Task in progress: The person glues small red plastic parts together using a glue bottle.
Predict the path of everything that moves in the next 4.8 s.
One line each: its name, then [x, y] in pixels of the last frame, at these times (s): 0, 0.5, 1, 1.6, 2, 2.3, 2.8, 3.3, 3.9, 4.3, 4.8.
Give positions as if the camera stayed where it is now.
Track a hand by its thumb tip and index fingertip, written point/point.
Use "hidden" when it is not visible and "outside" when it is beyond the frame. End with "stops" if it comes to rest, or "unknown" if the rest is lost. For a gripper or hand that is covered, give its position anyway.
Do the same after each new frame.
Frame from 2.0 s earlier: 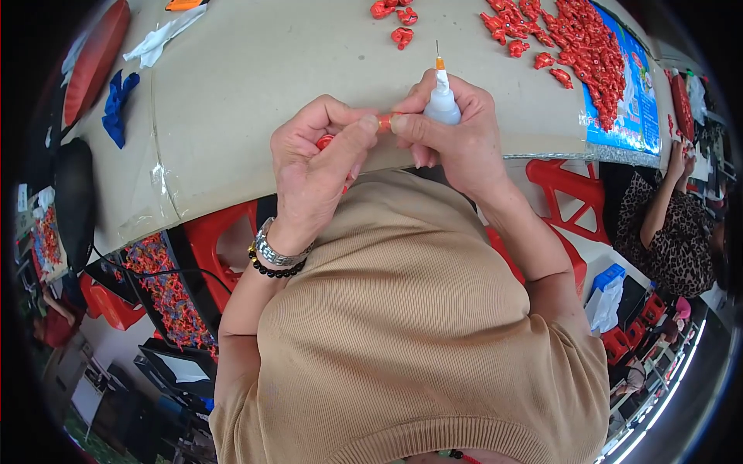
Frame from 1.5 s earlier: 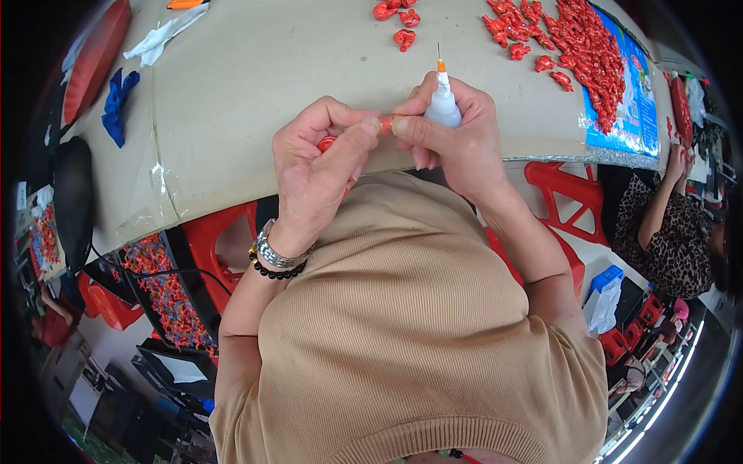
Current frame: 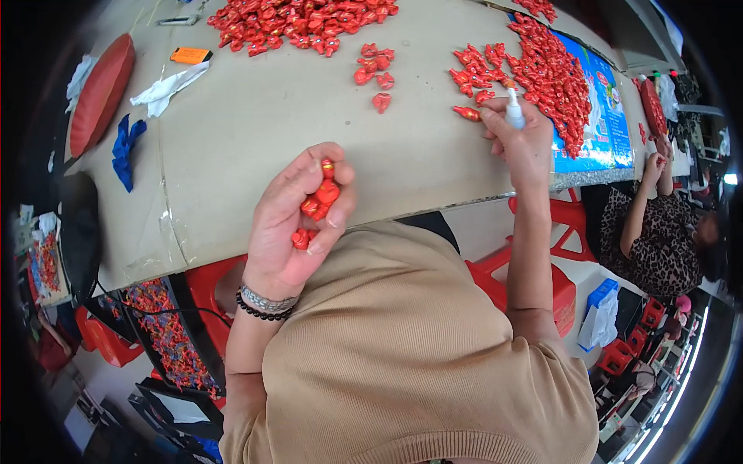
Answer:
white glue bottle with needle tip: [514, 113] [460, 149] [426, 168] [416, 172] [417, 171] [420, 172] [421, 173] [419, 173] [419, 175] [419, 178] [415, 181]
red plastic cup-shaped part: [327, 189] [332, 171] [327, 167] [329, 169] [330, 169] [332, 168] [334, 168] [333, 168] [330, 171] [325, 169] [325, 165]
handful of small red plastic parts: [310, 217] [322, 217] [319, 220] [321, 221] [323, 220] [324, 219] [319, 220] [318, 219] [315, 222] [314, 230] [316, 237]
left hand: [305, 164]/[333, 150] [310, 161]/[347, 130] [307, 172]/[328, 153] [308, 170]/[332, 164] [313, 172]/[330, 159] [318, 173]/[328, 159] [309, 168]/[325, 159] [310, 171]/[320, 161] [312, 176]/[316, 164] [310, 176]/[308, 164] [312, 174]/[310, 162]
right hand: [487, 112]/[487, 109] [445, 170]/[448, 117] [426, 181]/[432, 153] [429, 177]/[414, 159] [428, 174]/[417, 160] [431, 177]/[421, 163] [433, 178]/[420, 165] [427, 177]/[419, 165] [432, 177]/[420, 167] [430, 181]/[419, 168] [419, 185]/[416, 172]

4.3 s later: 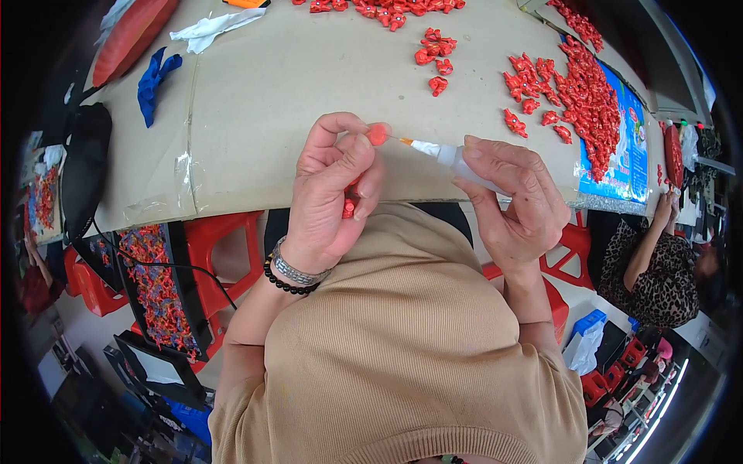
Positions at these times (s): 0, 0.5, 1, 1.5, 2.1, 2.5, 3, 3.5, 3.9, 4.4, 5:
left hand: [359, 138]/[358, 126] [361, 137]/[361, 126] [354, 131]/[365, 123] [348, 124]/[380, 135] [349, 123]/[381, 135] [354, 130]/[378, 135] [355, 130]/[378, 137] [356, 127]/[377, 129] [360, 130]/[377, 130] [340, 123]/[370, 127] [340, 122]/[369, 131]
right hand: [476, 169]/[475, 152] [465, 171]/[471, 156] [462, 175]/[470, 154] [460, 171]/[465, 151] [459, 170]/[466, 149] [459, 170]/[467, 149] [464, 168]/[472, 147] [463, 169]/[472, 146] stops

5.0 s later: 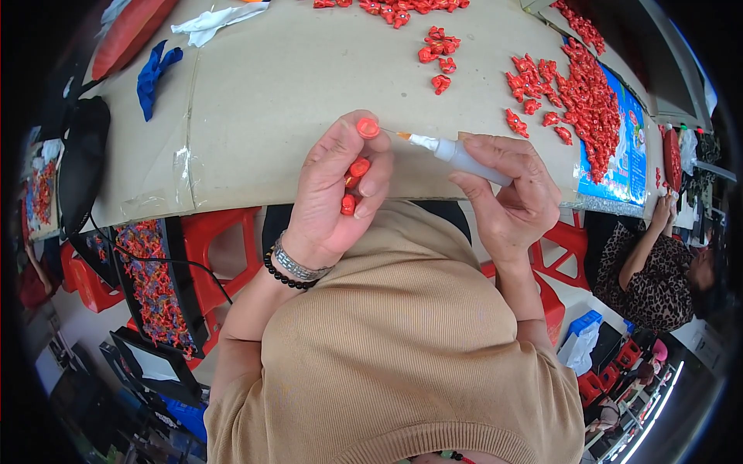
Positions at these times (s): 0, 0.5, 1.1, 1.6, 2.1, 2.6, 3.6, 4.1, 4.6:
white glue bottle with needle tip: [468, 159] [468, 160] [463, 162] [461, 161] [511, 110] [486, 87] [482, 113] [479, 137] [465, 148]
red plastic cup-shaped part: [367, 128] [369, 126] [372, 124] [371, 125] [371, 127] [371, 132] [376, 128] [387, 136] [392, 145]
red plastic figure part: [441, 84] [441, 84] [441, 84] [441, 84] [441, 84] [441, 84] [437, 103] [418, 133] [404, 145]
handful of small red plastic parts: [354, 179] [355, 178] [355, 179] [356, 179] [356, 177] [355, 181] [357, 182] [363, 187] [363, 208]
left hand: [343, 119]/[372, 129] [345, 120]/[372, 126] [350, 127]/[370, 120] [352, 126]/[368, 119] [351, 125]/[369, 123] [345, 127]/[371, 128] [348, 122]/[382, 123] [363, 128]/[386, 134] [378, 139]/[386, 141]
right hand: [461, 170]/[473, 147] [460, 173]/[472, 150] [453, 175]/[468, 152] [451, 173]/[468, 150] [504, 118]/[505, 88] [450, 90]/[464, 70] [449, 106]/[441, 91] [423, 142]/[433, 120] [413, 155]/[429, 131]

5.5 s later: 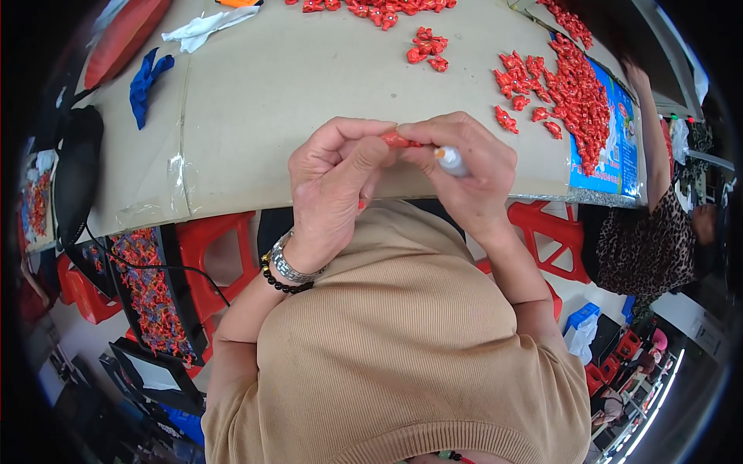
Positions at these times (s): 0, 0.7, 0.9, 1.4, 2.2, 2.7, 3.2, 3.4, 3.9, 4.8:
white glue bottle with needle tip: [452, 160] [451, 171] [444, 172] [445, 160] [532, 154] [548, 142] [521, 151] [488, 160] [465, 165] [458, 161]
red plastic cup-shaped part: [389, 139] [388, 154] [389, 155] [395, 145] [485, 115] [525, 116] stops
red plastic figure part: [403, 142] [400, 160] [402, 162] [408, 149] [500, 122] [527, 125] stops
red plastic cup-shaped part: hidden hidden hidden hidden [346, 153] [376, 133] [386, 139] [379, 141] [378, 140] [384, 144]
handful of small red plastic parts: [361, 203] [339, 176] [344, 173] [350, 166] [339, 175] [352, 175] [362, 188] [356, 190] [362, 191] [363, 194]
left hand: [383, 140]/[385, 132] [380, 162]/[381, 144] [387, 162]/[387, 150] [390, 154]/[386, 144] [336, 112]/[368, 108] [353, 118]/[387, 115] [360, 120]/[402, 126] [359, 125]/[386, 132] [349, 122]/[386, 137] [354, 127]/[387, 146]
right hand: [402, 151]/[410, 129] [393, 171]/[409, 151] [394, 171]/[406, 154] [400, 157]/[408, 146] [495, 133]/[504, 130] [529, 129]/[542, 126] [506, 157]/[524, 123] [478, 170]/[485, 135] [476, 173]/[478, 152] [465, 167]/[470, 149]

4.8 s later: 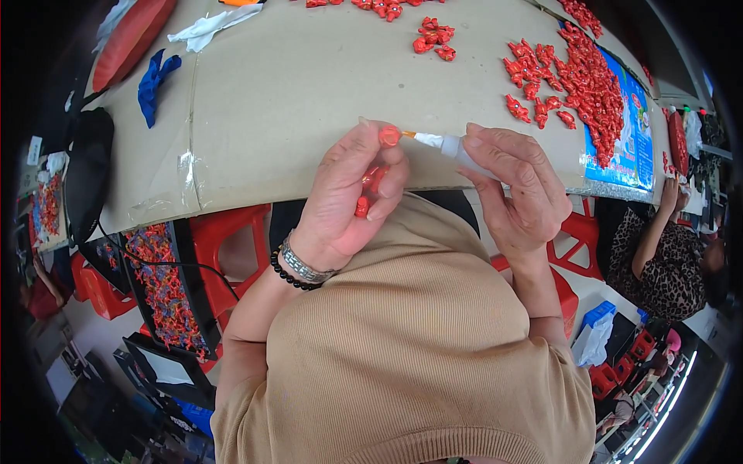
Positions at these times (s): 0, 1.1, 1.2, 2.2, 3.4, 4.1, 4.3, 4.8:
red plastic cup-shaped part: [389, 136] [384, 132] [384, 132] [377, 131] [364, 123] [370, 125] [375, 130] [376, 134]
handful of small red plastic parts: [369, 187] [366, 183] [366, 183] [361, 199] [350, 194] [356, 188] stops
left hand: [358, 119]/[392, 138] [359, 122]/[378, 125] [359, 122]/[378, 125] [366, 131]/[372, 110] [346, 128]/[357, 110] [341, 122]/[377, 118] [342, 124]/[379, 123] [347, 127]/[381, 127]
right hand: [474, 158]/[477, 138] [471, 161]/[479, 139] [472, 161]/[479, 140] [478, 169]/[478, 146] [449, 168]/[462, 137] [458, 162]/[469, 135] stops

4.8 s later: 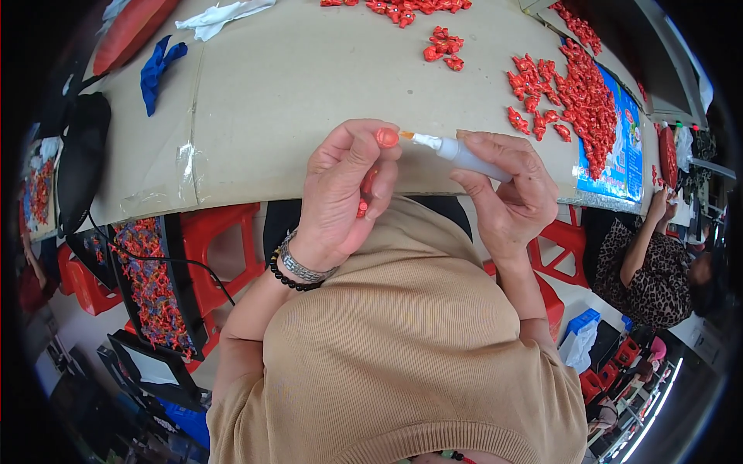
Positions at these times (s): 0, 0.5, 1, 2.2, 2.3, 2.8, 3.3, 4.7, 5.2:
white glue bottle with needle tip: [469, 155] [475, 162] [473, 159] [463, 169] [463, 167] [461, 166] [526, 103] [466, 129] [473, 148]
red plastic figure part: [454, 63] [454, 63] [454, 63] [454, 63] [454, 63] [454, 63] [454, 63] [420, 137] [422, 138]
left hand: [360, 128]/[391, 131] [351, 124]/[384, 123] [352, 126]/[385, 127] [352, 125]/[386, 138] [352, 125]/[385, 138] [354, 124]/[389, 141] [354, 127]/[382, 130] [375, 129]/[406, 134] [362, 129]/[394, 132]
right hand: [462, 167]/[473, 144] [471, 175]/[479, 149] [474, 171]/[478, 145] [451, 179]/[469, 155] [450, 180]/[469, 155] [450, 178]/[467, 151] [487, 101]/[499, 82] [430, 114]/[419, 123] [421, 144]/[424, 126]

